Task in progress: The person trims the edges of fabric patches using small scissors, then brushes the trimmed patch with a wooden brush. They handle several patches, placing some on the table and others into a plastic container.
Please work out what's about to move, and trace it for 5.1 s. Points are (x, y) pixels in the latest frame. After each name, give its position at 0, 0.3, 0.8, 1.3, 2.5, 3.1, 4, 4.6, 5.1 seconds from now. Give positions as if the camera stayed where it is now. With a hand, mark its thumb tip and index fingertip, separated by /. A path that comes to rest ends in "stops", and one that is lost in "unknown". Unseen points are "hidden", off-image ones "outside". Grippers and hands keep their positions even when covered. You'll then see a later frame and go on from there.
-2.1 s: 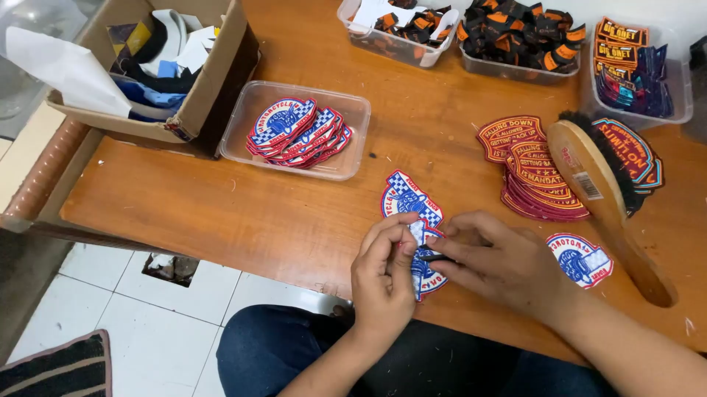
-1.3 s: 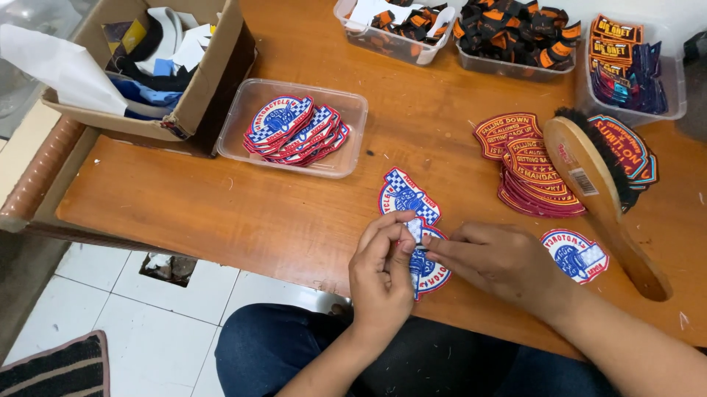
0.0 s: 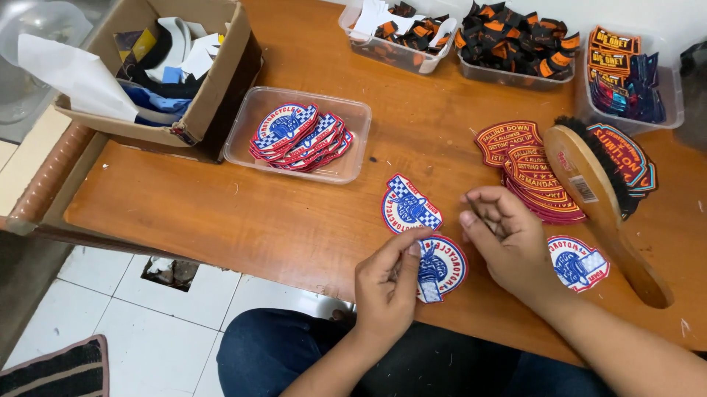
small black thread snips: (482, 216) (486, 244) (462, 255) (487, 238) (442, 245) (459, 235) (445, 249) (461, 260) (475, 244)
left hand: (415, 248)/(432, 234) (423, 254)/(421, 225) (433, 262)/(431, 224) (427, 256)/(421, 221) (430, 260)/(430, 228) (431, 260)/(426, 222) (438, 266)/(439, 233) (396, 242)/(417, 248) (382, 239)/(404, 243)
right hand: (465, 220)/(468, 200) (440, 250)/(447, 229) (449, 250)/(443, 245) (453, 249)/(460, 231) (453, 232)/(473, 248) (470, 222)/(482, 243) (456, 236)/(458, 242) (430, 282)/(451, 258) (450, 247)/(459, 249)

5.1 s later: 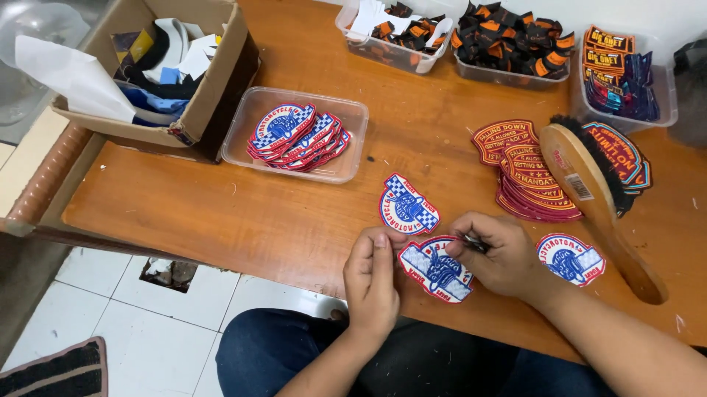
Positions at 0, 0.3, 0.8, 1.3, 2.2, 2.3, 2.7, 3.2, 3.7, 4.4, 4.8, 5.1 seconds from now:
red, white and blue motorcycle patch: (436, 269) (437, 259) (436, 249) (438, 255) (435, 228) (433, 228) (436, 223) (437, 227) (433, 208) (437, 203) (449, 216) (448, 217)
small black thread snips: (473, 243) (479, 239) (482, 235) (473, 225) (487, 227) (487, 229) (488, 222) (502, 227) (528, 228) (479, 261) (471, 252) (468, 252)
left hand: (380, 238)/(402, 241) (400, 239)/(416, 258) (426, 248)/(425, 240) (435, 260)/(426, 225) (424, 228)/(411, 196) (422, 226)/(405, 189) (425, 202)/(419, 161) (442, 249)/(436, 194) (437, 232)/(439, 190) (437, 231)/(439, 181) (436, 231)/(449, 188) (435, 228)/(453, 187)
right hand: (447, 245)/(457, 247) (454, 237)/(452, 242) (456, 228)/(462, 247) (454, 224)/(469, 248) (464, 233)/(456, 211) (464, 234)/(454, 213) (469, 227)/(463, 212) (479, 228)/(469, 212) (552, 224)/(519, 223) (475, 265)/(476, 251) (466, 259)/(475, 236) (462, 255)/(471, 234)

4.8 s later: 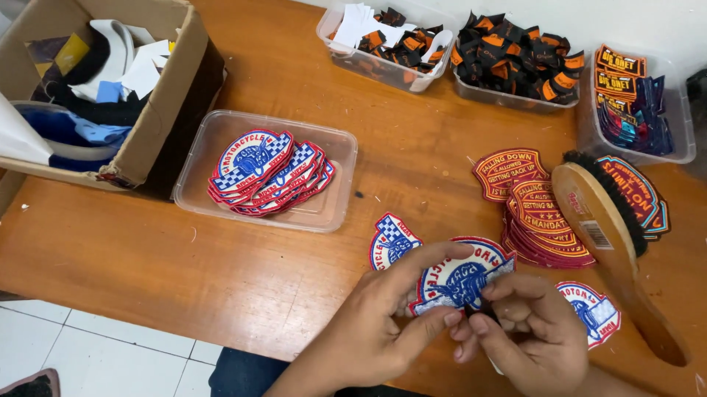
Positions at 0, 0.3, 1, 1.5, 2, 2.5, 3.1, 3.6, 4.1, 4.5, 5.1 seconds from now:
small black thread snips: (486, 316) (483, 317) (478, 314) (477, 317) (476, 316) (490, 313) (475, 302) (535, 294) (524, 295) stops
left hand: (454, 311)/(468, 254) (453, 310)/(475, 255) (447, 307)/(476, 252) (452, 307)/(468, 246) (454, 309)/(467, 242) (459, 303)/(463, 237) (454, 300)/(464, 238) (452, 296)/(448, 262) (453, 295)/(450, 265) (465, 309)/(464, 275) (461, 310)/(458, 274)
right hand: (480, 325)/(491, 298) (476, 321)/(486, 295) (473, 315)/(480, 290) (475, 317)/(485, 291) (477, 316)/(487, 288) (488, 305)/(498, 282) (471, 307)/(476, 281) (503, 289)/(529, 260) (496, 286)/(500, 284) (488, 282)/(498, 276) (510, 286)/(500, 284)

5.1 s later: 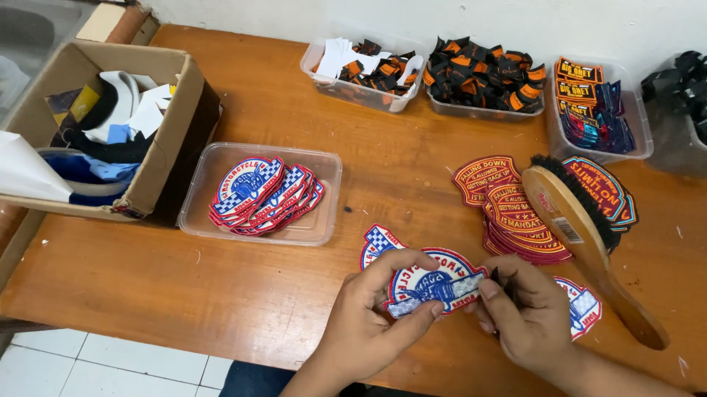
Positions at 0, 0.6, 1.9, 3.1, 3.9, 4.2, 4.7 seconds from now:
red, white and blue motorcycle patch: (435, 285) (415, 282) (414, 282) (413, 282) (417, 283) stops
small black thread snips: (499, 286) (471, 318) (455, 297) (469, 297) (461, 296) stops
left hand: (437, 306)/(432, 272) (436, 294)/(422, 252) (435, 292)/(423, 250) (437, 293)/(417, 250) (437, 293)/(422, 253) stops
right hand: (486, 282)/(478, 282) (471, 304)/(478, 302) (460, 299)/(468, 283) (473, 303)/(488, 288) (465, 302)/(464, 287) (464, 302)/(466, 287) (464, 302)/(472, 292)

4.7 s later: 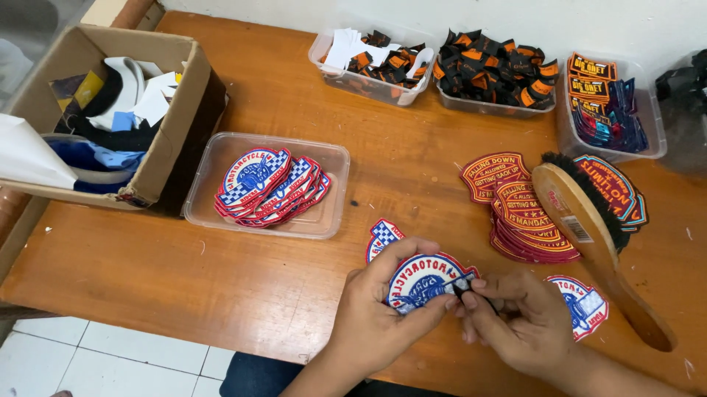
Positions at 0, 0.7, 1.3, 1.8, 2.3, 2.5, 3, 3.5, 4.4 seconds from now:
red, white and blue motorcycle patch: (428, 283) (408, 280) (435, 299) (434, 308) outside outside outside outside outside
small black thread snips: (470, 294) (484, 283) (506, 286) (507, 298) outside outside outside outside outside
left hand: (450, 297)/(436, 253) (423, 273)/(411, 259) (425, 284)/(440, 271) (416, 289)/(438, 279) outside outside outside outside outside
right hand: (472, 301)/(481, 291) (493, 291)/(472, 281) (481, 274)/(472, 288) (481, 284)/(474, 293) outside outside outside outside outside

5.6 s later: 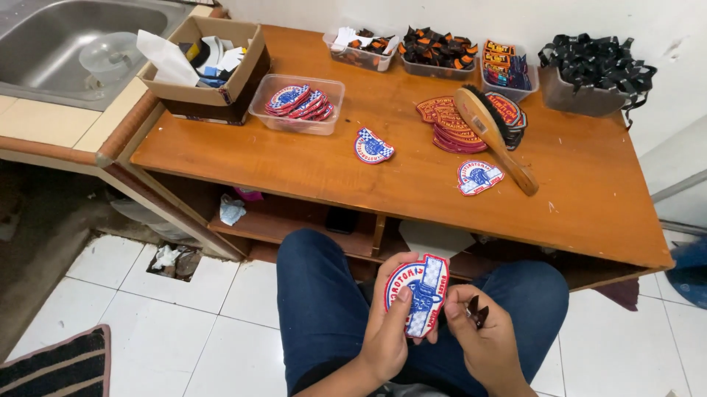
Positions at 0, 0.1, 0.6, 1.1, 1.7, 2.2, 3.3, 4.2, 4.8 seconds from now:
red, white and blue motorcycle patch: (419, 294) (420, 292) (421, 284) (422, 288) (432, 289) (438, 319) (431, 285) (435, 269) (433, 271)
small black thread snips: (476, 312) (478, 308) (469, 300) (489, 290) (489, 296) (485, 296) (492, 305) (488, 292) (485, 292)
left hand: (406, 287)/(419, 261) (408, 283)/(421, 257) (410, 275)/(423, 251) (433, 291)/(440, 307) (434, 300)/(430, 286) (440, 321)/(442, 316) (379, 272)/(400, 253) (379, 271)/(386, 251) (382, 270)/(396, 260)
right hand: (450, 304)/(443, 309) (453, 300)/(445, 306) (436, 296)/(431, 299) (468, 286)/(460, 281) (467, 288)/(464, 303) (450, 295)/(448, 286) (449, 292)/(454, 293) (451, 278)/(471, 255) (451, 281)/(468, 254)

